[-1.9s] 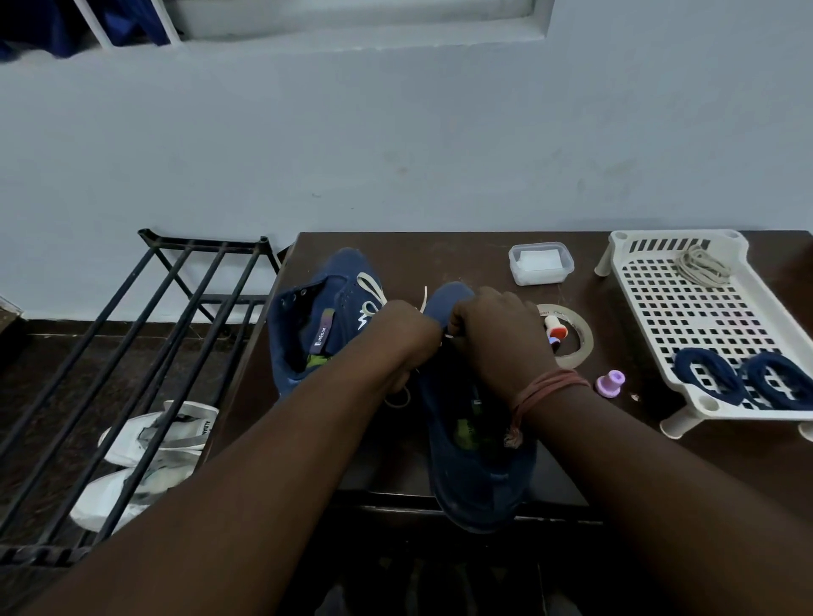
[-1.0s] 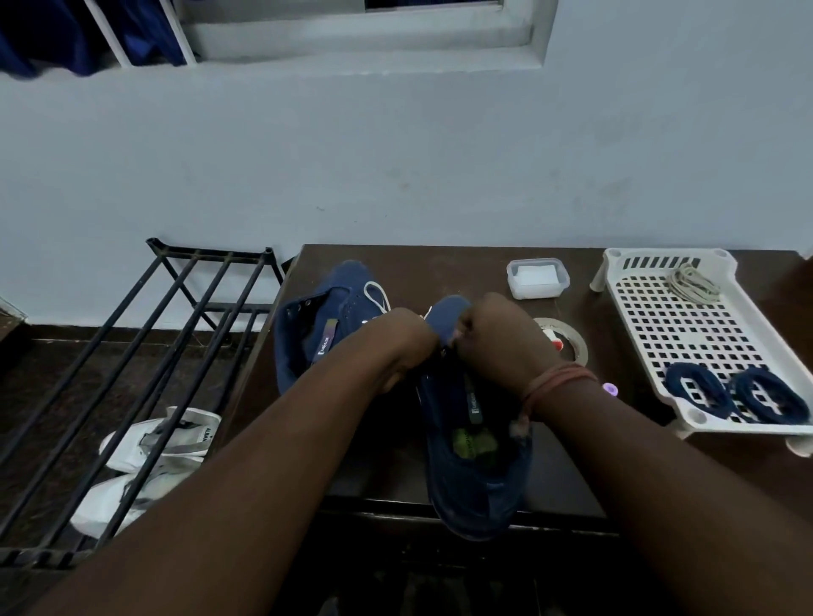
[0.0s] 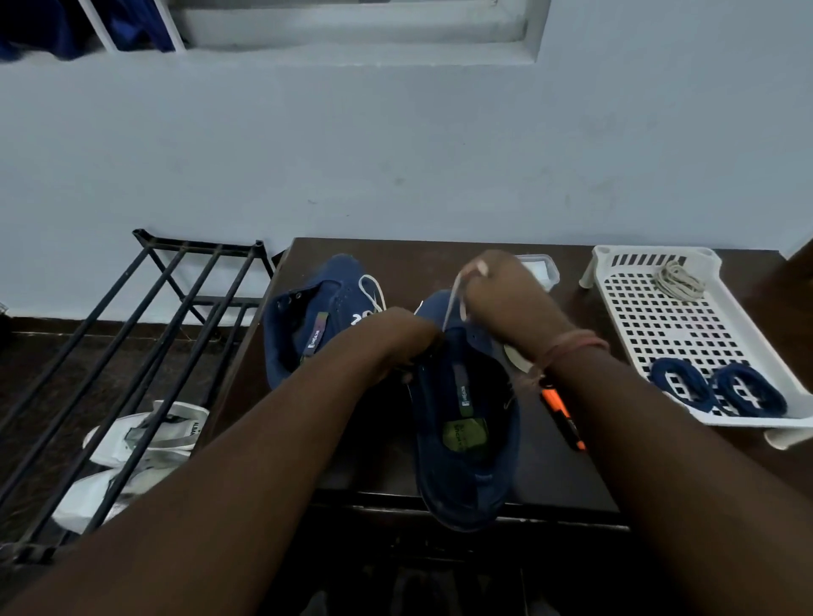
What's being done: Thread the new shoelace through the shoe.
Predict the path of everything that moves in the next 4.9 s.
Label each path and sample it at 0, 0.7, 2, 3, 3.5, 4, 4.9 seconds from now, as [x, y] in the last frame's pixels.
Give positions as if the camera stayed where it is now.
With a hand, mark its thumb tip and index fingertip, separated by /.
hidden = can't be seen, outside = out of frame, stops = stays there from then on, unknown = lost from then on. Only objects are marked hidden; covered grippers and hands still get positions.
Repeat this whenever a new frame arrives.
off-white shoelace: [452, 305] [430, 329] [411, 335] [377, 328] [379, 329] [385, 333] [446, 329]
left hand: [431, 345]/[424, 356] [341, 130]/[345, 167] [423, 290]/[441, 247] [460, 324]/[462, 334] [457, 330]/[455, 344] [462, 331]/[462, 339] [433, 314]/[404, 334]
right hand: [473, 277]/[470, 288] [510, 186]/[519, 227] [467, 295]/[471, 311] [487, 324]/[494, 340] [488, 340]/[497, 350] [486, 340]/[489, 344] [504, 311]/[501, 319]

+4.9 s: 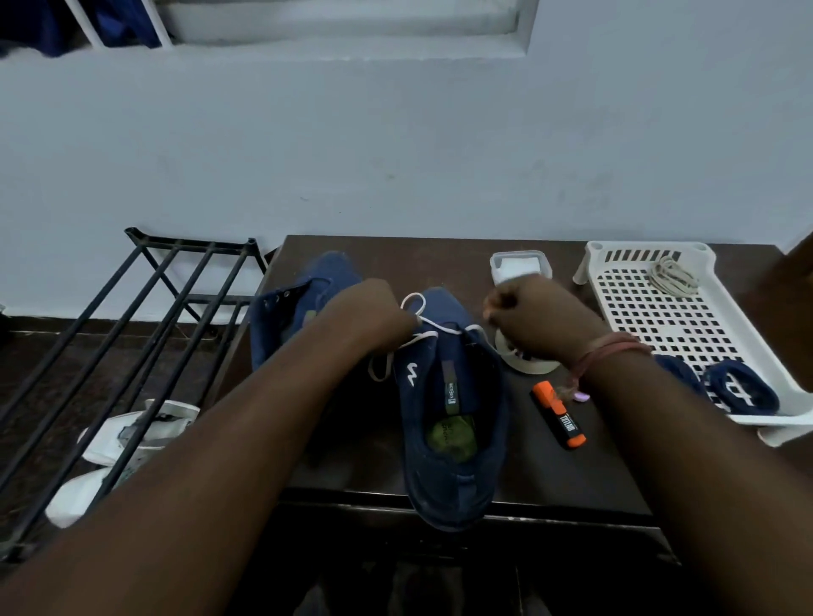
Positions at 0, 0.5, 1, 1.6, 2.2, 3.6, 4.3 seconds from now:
off-white shoelace: [434, 326] [456, 335] [456, 333] [443, 337] [433, 339] [470, 44] [468, 30]
left hand: [421, 311]/[392, 332] [421, 344]/[400, 335] [420, 341]/[403, 330] [406, 211]/[419, 239] [331, 74]/[394, 6] unknown
right hand: [494, 308]/[490, 316] [562, 201]/[563, 223] [526, 290]/[530, 301] [517, 194]/[518, 240] [491, 97]/[476, 134] unknown

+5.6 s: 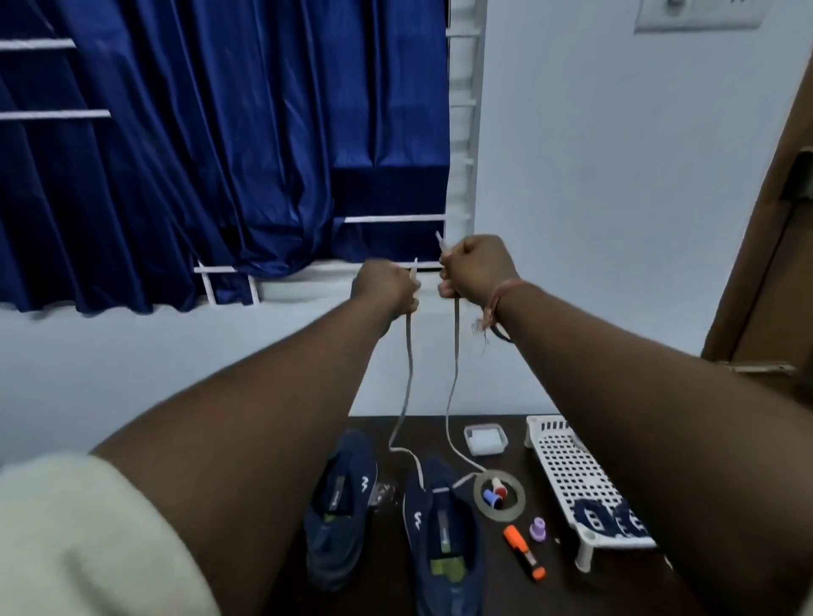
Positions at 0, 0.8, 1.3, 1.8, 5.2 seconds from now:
off-white shoelace: [429, 425] [414, 478] [411, 480] [418, 480] [448, 491]
navy blue sneaker: [443, 540] [442, 546] [440, 553] [441, 554] [447, 556]
left hand: [416, 287]/[418, 285] [443, 493]/[427, 518] [408, 504]/[414, 506] [423, 503]/[427, 509] [430, 472]/[439, 476]
right hand: [450, 257]/[445, 271] [450, 499]/[448, 503] [441, 505]/[442, 515] [434, 507]/[439, 513] [467, 499]/[470, 500]

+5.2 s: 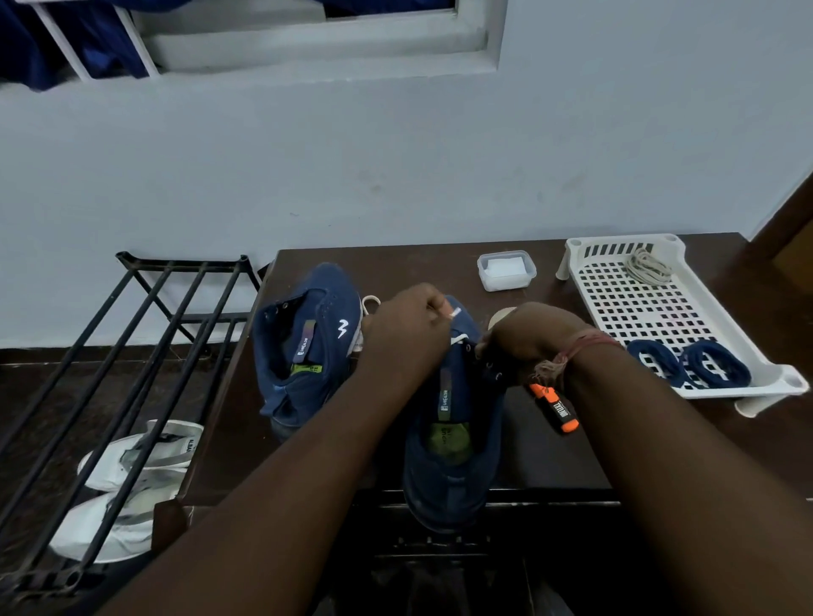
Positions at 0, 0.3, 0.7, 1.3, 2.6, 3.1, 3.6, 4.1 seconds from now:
left hand: [433, 313]/[445, 319] [443, 327]/[445, 340] [452, 332]/[444, 344] [448, 336]/[446, 326] [404, 351]/[395, 354] [410, 342]/[401, 355] [414, 344]/[402, 358] [380, 343]/[378, 354]
right hand: [483, 346]/[486, 346] [482, 362]/[493, 361] [483, 361]/[492, 358] [477, 342]/[478, 342] [507, 335]/[519, 347] [480, 347]/[490, 357] [470, 350]/[487, 359] [499, 341]/[500, 351]

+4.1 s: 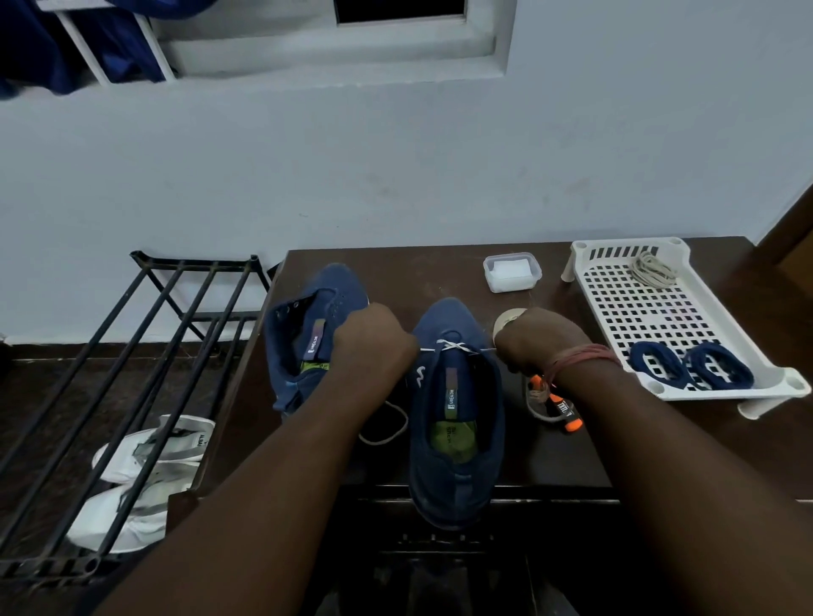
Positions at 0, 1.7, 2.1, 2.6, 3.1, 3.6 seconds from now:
off-white shoelace: [451, 345] [422, 340] stops
navy blue sneaker: [455, 411] hidden [449, 400] stops
right hand: [504, 341]/[506, 351] [442, 328]/[444, 348] [437, 336]/[443, 355] unknown

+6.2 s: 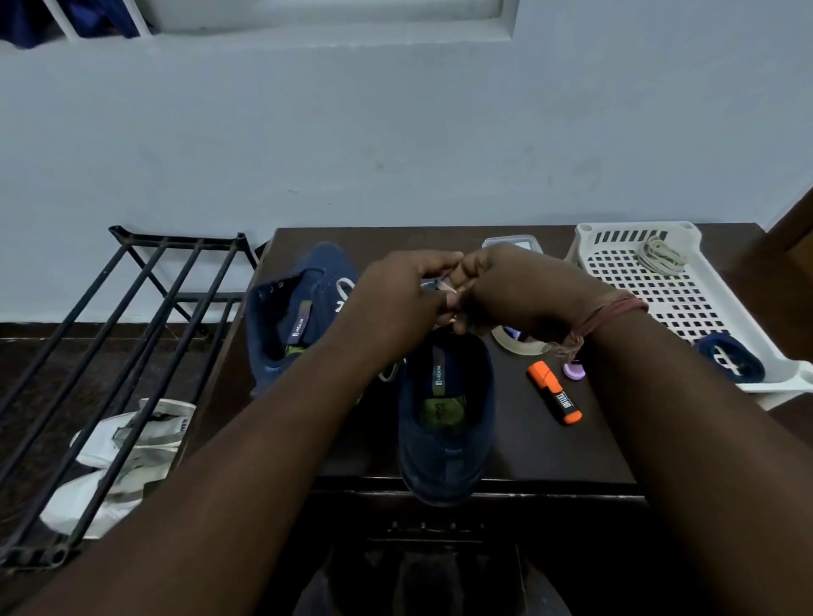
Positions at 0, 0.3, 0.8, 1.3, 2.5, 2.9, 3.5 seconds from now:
off-white shoelace: [440, 287] [435, 316] [457, 320] [462, 323] [437, 322] stops
left hand: [445, 292]/[456, 255] [433, 297]/[453, 302] [443, 322]/[439, 337] [448, 327]/[430, 344] [399, 336]/[396, 344] [404, 337]/[390, 343] [405, 335]/[399, 346]
right hand: [460, 302]/[452, 311] [453, 300]/[459, 292] [476, 318]/[481, 321] [482, 323]/[487, 328] [475, 321]/[484, 333] [510, 235]/[520, 257] [476, 321]/[482, 325]

